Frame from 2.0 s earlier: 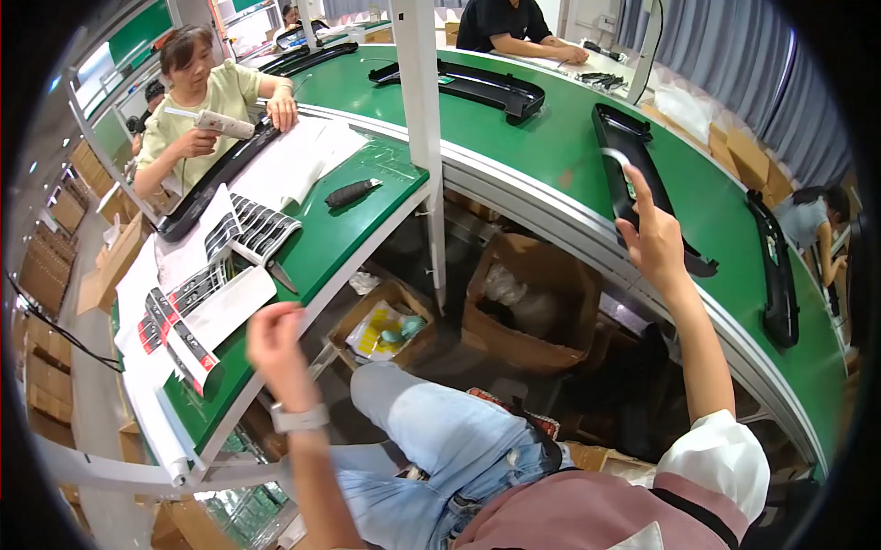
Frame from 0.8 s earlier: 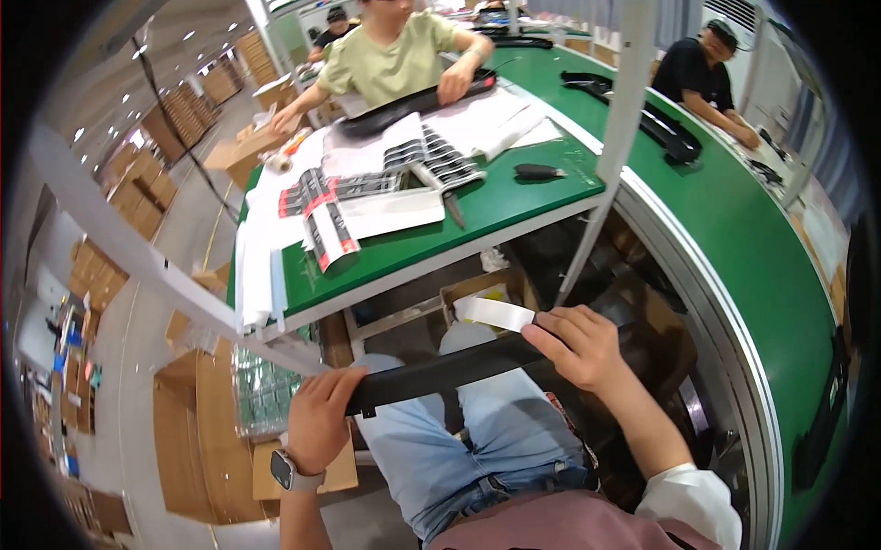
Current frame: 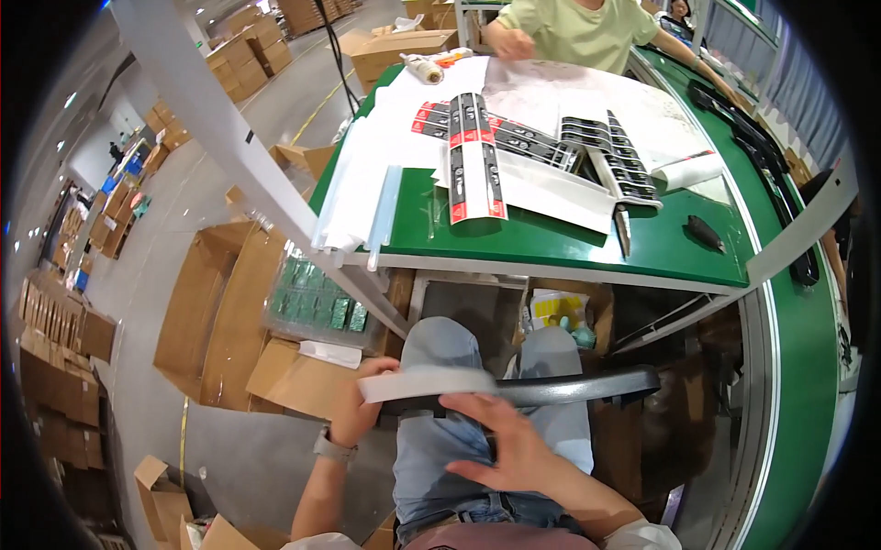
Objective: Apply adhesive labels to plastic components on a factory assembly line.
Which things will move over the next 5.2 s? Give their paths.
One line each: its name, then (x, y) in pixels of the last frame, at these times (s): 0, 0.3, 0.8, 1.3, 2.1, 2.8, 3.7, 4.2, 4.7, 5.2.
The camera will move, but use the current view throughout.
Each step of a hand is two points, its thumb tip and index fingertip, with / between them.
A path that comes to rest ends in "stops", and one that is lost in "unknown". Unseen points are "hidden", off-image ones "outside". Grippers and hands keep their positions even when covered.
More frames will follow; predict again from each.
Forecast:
black plastic console panel: (516, 392) (500, 393) (496, 396) (481, 392) (471, 397) (463, 402) (464, 404) (461, 405) (462, 405) (517, 401)
black and red warning label: (427, 382) (517, 339) (447, 402) (448, 392) (433, 411) (430, 413) (431, 416) (429, 417) (434, 416) (428, 410)
left hand: (387, 375)/(389, 356) (403, 380)/(403, 367) (384, 389)/(397, 382) (403, 400)/(392, 399) (397, 407)/(384, 405) (393, 405)/(380, 405) (395, 411)/(364, 413) (394, 411)/(363, 414) (395, 407)/(365, 412) (396, 405)/(383, 388)
right hand: (451, 464)/(453, 391) (529, 416)/(540, 372) (499, 409)/(504, 398) (497, 394)/(502, 390) (478, 403)/(492, 408) (476, 407)/(489, 411) (476, 408)/(490, 414) (476, 409)/(489, 414) (494, 419)/(530, 399) (618, 392)/(606, 363)

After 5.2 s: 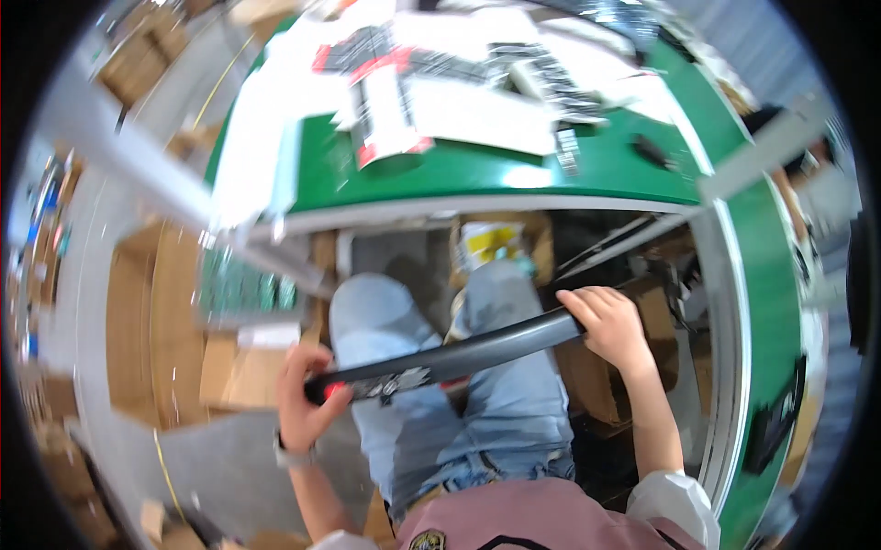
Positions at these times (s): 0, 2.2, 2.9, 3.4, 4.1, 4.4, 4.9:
black plastic console panel: hidden hidden (723, 268) (472, 393) (492, 392) (480, 393) (487, 403)
sheet of warning labels: (384, 107) (384, 107) (384, 107) (384, 107) (384, 107) (384, 107) (378, 140)
left hand: (345, 386)/(327, 369) (465, 369)/(460, 370) (453, 309)/(472, 313) (347, 384)/(351, 362) (352, 366)/(337, 349) (386, 354)/(378, 342) (344, 213)/(360, 201)

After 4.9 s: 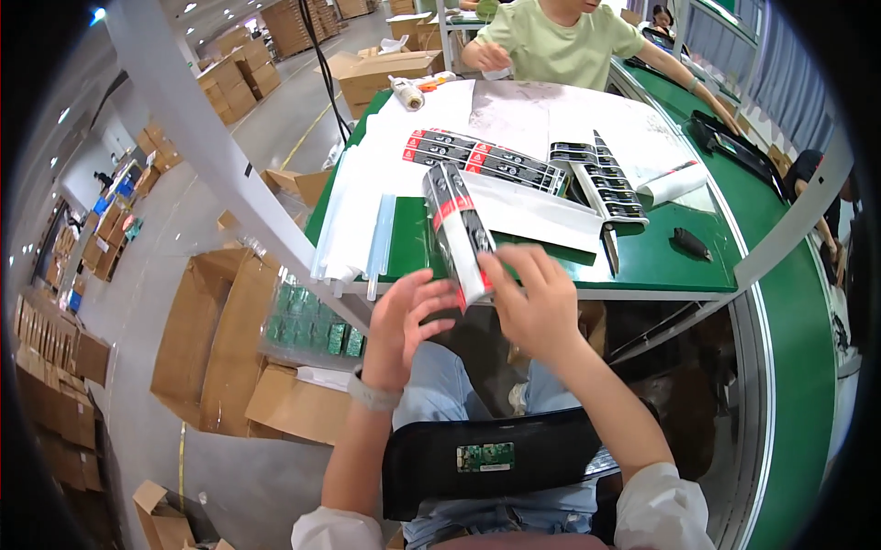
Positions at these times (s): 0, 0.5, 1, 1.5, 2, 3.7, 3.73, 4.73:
black plastic console panel: (496, 455) (496, 455) (496, 455) (496, 455) (496, 455) (511, 409) (505, 412) (480, 421)
sheet of warning labels: (458, 231) (475, 307) (476, 319) (480, 320) (484, 318) (445, 221) stops
black and red warning label: hidden (485, 371) (487, 373) (489, 369) (489, 380) (550, 410) (542, 424) (450, 439)
left hand: (425, 284)/(438, 277) (479, 319)/(479, 298) (490, 339)/(485, 312) (493, 342)/(490, 317) (496, 336)/(496, 306) (436, 417)/(424, 396) (431, 414)/(422, 396) (407, 436)/(391, 443)
right hand: (503, 284)/(491, 254) (510, 333)/(505, 308) (512, 348)/(513, 333) (513, 348)/(516, 336) (518, 344)/(517, 328) (589, 436)/(598, 396) (584, 441)/(593, 404) (495, 431)/(504, 432)

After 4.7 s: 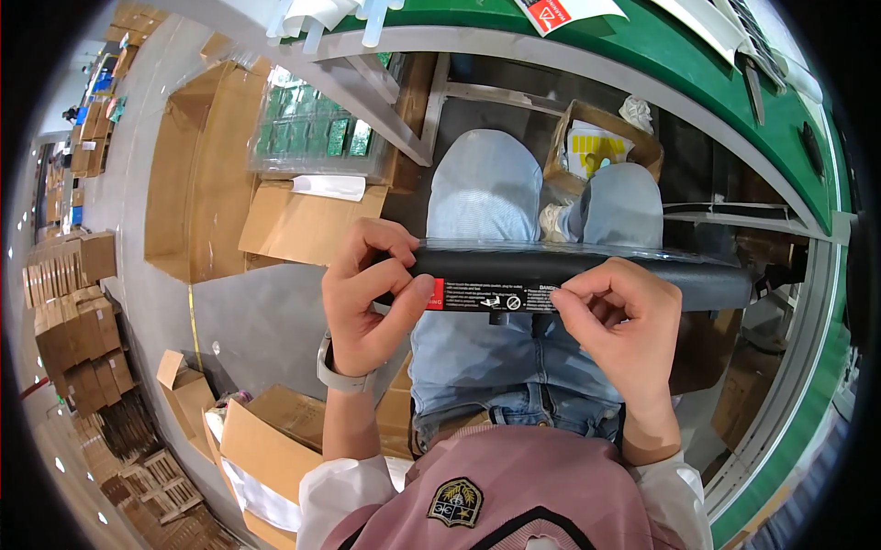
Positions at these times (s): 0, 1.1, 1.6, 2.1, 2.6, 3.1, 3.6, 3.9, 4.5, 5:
black plastic console panel: (551, 279) (551, 278) (546, 278) (546, 278) (536, 277) (578, 273) (681, 387) hidden hidden hidden
sheet of warning labels: (567, 12) (567, 12) (567, 12) (567, 12) (567, 12) (567, 12) (567, 12) (567, 12) (567, 12) outside
black and red warning label: (493, 297) (482, 297) (480, 299) (479, 298) (488, 297) (476, 274) (518, 335) hidden hidden hidden
left hand: (426, 285)/(401, 297) (419, 283)/(369, 302) (422, 283)/(372, 302) (420, 283)/(370, 302) (419, 281)/(370, 302) (401, 258)/(362, 281) (313, 231)/(307, 234) (462, 217)/(460, 223) (512, 265)/(505, 268) (517, 183)/(527, 170)
right hand: (561, 293)/(575, 298) (555, 295)/(568, 300) (554, 295)/(570, 300) (553, 295)/(567, 301) (585, 292)/(631, 284) (688, 285)/(683, 239) (742, 407)/(760, 386) (765, 481)/(762, 477) unknown

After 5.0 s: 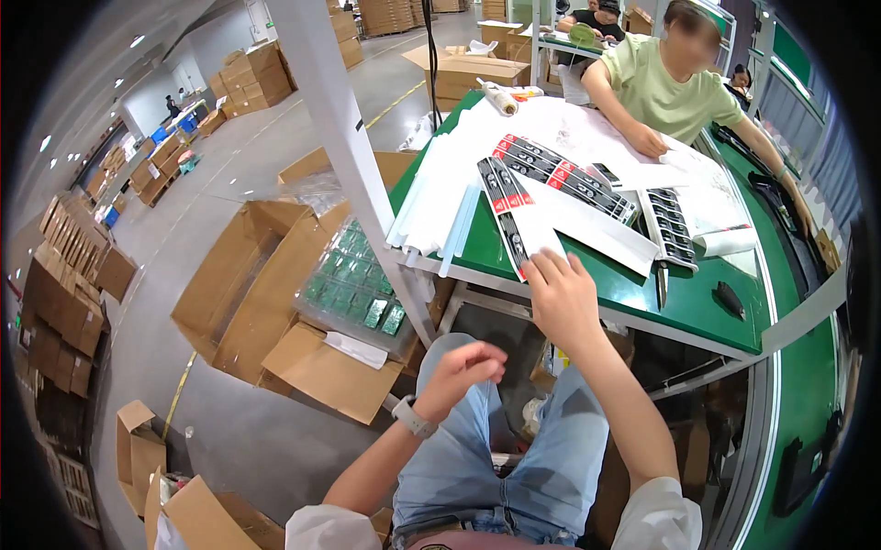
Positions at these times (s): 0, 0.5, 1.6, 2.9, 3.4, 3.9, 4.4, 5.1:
sheet of warning labels: (516, 217) (526, 287) (523, 294) (498, 219) stops
black and red warning label: (513, 245) (503, 335) (519, 350) (643, 303) (811, 442) hidden hidden (658, 458)
left hand: (494, 364)/(502, 358) (511, 310)/(516, 293) (517, 311)/(522, 302) (578, 361)/(589, 391) (509, 467)/(521, 518) (592, 442)/(581, 455) (752, 516)/(755, 498) (528, 498)/(583, 465)
right hand: (538, 288)/(525, 262) (521, 327)/(523, 310) (531, 314)/(525, 299) (596, 402)/(647, 357) (754, 500)/(794, 490) unknown

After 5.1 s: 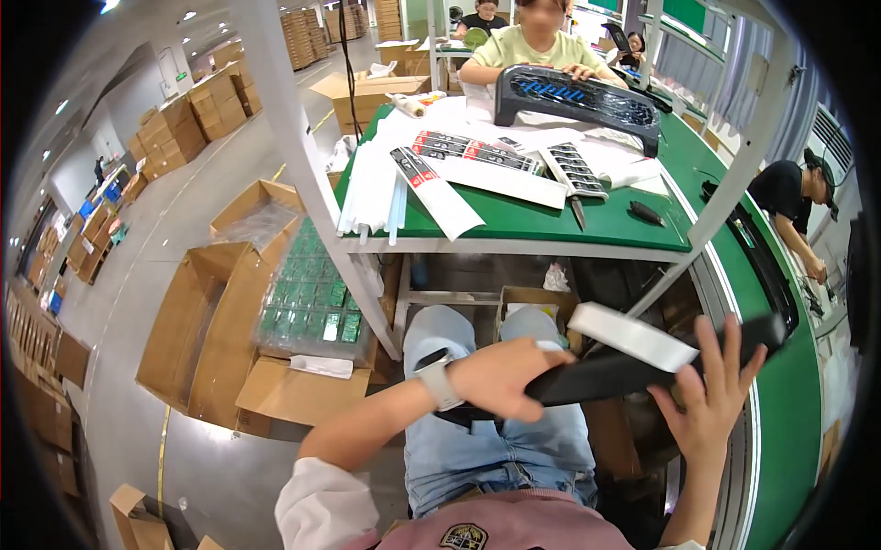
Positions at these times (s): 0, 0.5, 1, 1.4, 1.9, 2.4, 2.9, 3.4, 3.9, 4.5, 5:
black plastic console panel: (606, 375) (506, 321) (525, 333) (507, 305) (485, 312) (490, 321) (496, 334) (491, 339) (489, 354) stops
black and red warning label: (633, 337) (566, 285) (574, 306) (529, 322) (466, 319) (467, 343) (462, 347) (460, 352) stops
left hand: (532, 411)/(570, 369) (458, 351)/(452, 317) (449, 344)/(438, 331) (416, 315)/(427, 311) (401, 326)/(418, 334) (425, 340)/(415, 343) (422, 346)/(413, 346) (421, 352)/(411, 352) (421, 356)/(406, 356) (417, 358)/(390, 359) (414, 356)/(389, 360)
right hand: (664, 385)/(678, 363) (603, 324)/(600, 312) (594, 345)/(596, 318) (567, 326)/(571, 306) (510, 324)/(512, 318) (509, 334)/(516, 331) (504, 342)/(514, 341) (502, 349)/(512, 346) unknown

